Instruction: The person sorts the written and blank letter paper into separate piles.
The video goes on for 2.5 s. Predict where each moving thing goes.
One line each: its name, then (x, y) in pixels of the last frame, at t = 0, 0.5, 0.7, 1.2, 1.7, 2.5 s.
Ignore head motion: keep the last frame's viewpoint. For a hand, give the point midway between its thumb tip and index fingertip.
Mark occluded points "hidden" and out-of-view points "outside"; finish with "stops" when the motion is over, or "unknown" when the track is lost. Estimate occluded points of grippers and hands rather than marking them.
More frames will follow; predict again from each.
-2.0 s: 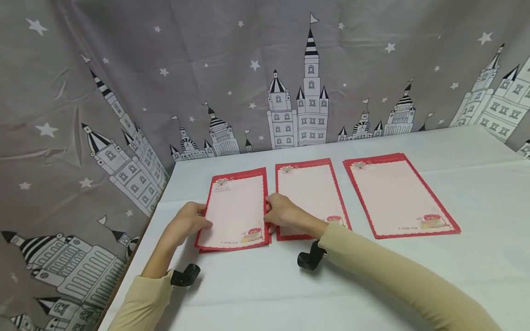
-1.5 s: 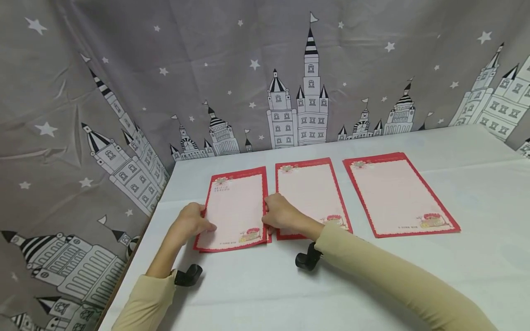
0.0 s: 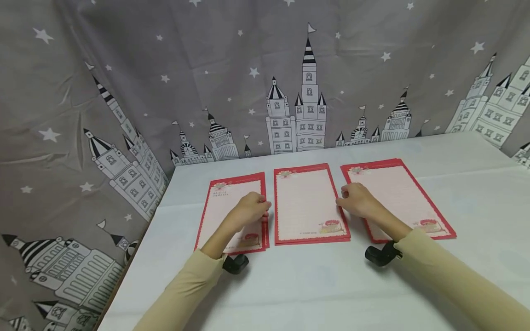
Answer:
left hand: (259, 203) (269, 209) (269, 214) (271, 209) (269, 196) (265, 198)
right hand: (328, 197) (325, 197) (324, 197) (323, 193) (324, 188) (323, 187)

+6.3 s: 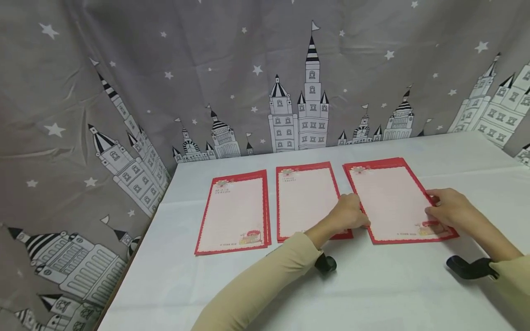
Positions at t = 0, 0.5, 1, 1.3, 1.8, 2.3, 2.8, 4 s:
left hand: (355, 218) (354, 219) (352, 215) (339, 206) (294, 188) (269, 199) (272, 203) (271, 190)

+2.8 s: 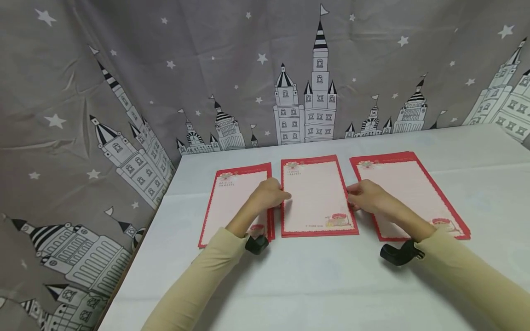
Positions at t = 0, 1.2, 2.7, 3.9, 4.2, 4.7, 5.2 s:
red-bordered letter paper with writing: (316, 194) (317, 185) (271, 199) (239, 205) stops
left hand: (276, 198) (275, 184) (234, 193) (200, 199) (199, 203) (202, 216) (206, 207)
right hand: (335, 194) (338, 179) (291, 193) (258, 212) (258, 213) (260, 214) (276, 193)

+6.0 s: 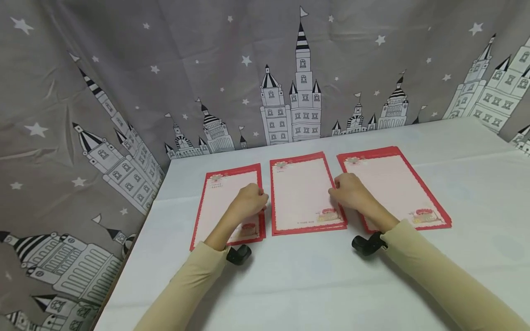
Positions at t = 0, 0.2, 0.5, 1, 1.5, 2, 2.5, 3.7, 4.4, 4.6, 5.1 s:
red-bordered letter paper with a little writing: (305, 192) (305, 192) (305, 191) (305, 189) (306, 185) (302, 183) (303, 177) (251, 195) (229, 205) stops
left hand: (254, 201) (258, 200) (262, 201) (268, 199) (268, 189) (264, 186) (263, 180) (212, 195) (188, 204) (189, 207) (189, 216)
right hand: (321, 191) (323, 189) (321, 189) (321, 180) (323, 178) (320, 175) (323, 172) (271, 186) (248, 206) (250, 208) (250, 210)

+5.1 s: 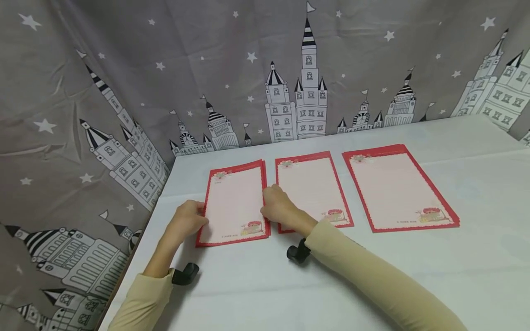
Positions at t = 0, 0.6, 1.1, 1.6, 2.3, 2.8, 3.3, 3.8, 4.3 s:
blank red-bordered letter paper: (311, 190) (311, 190) (311, 190) (311, 190) (311, 190) (313, 187) (312, 178) (317, 178) hidden
left hand: (194, 214) (196, 215) (229, 194) (266, 195) (269, 196) (271, 194) (269, 185) (276, 185) unknown
right hand: (255, 208) (259, 202) (309, 181) (329, 187) (328, 185) (331, 178) (332, 169) (336, 168) unknown

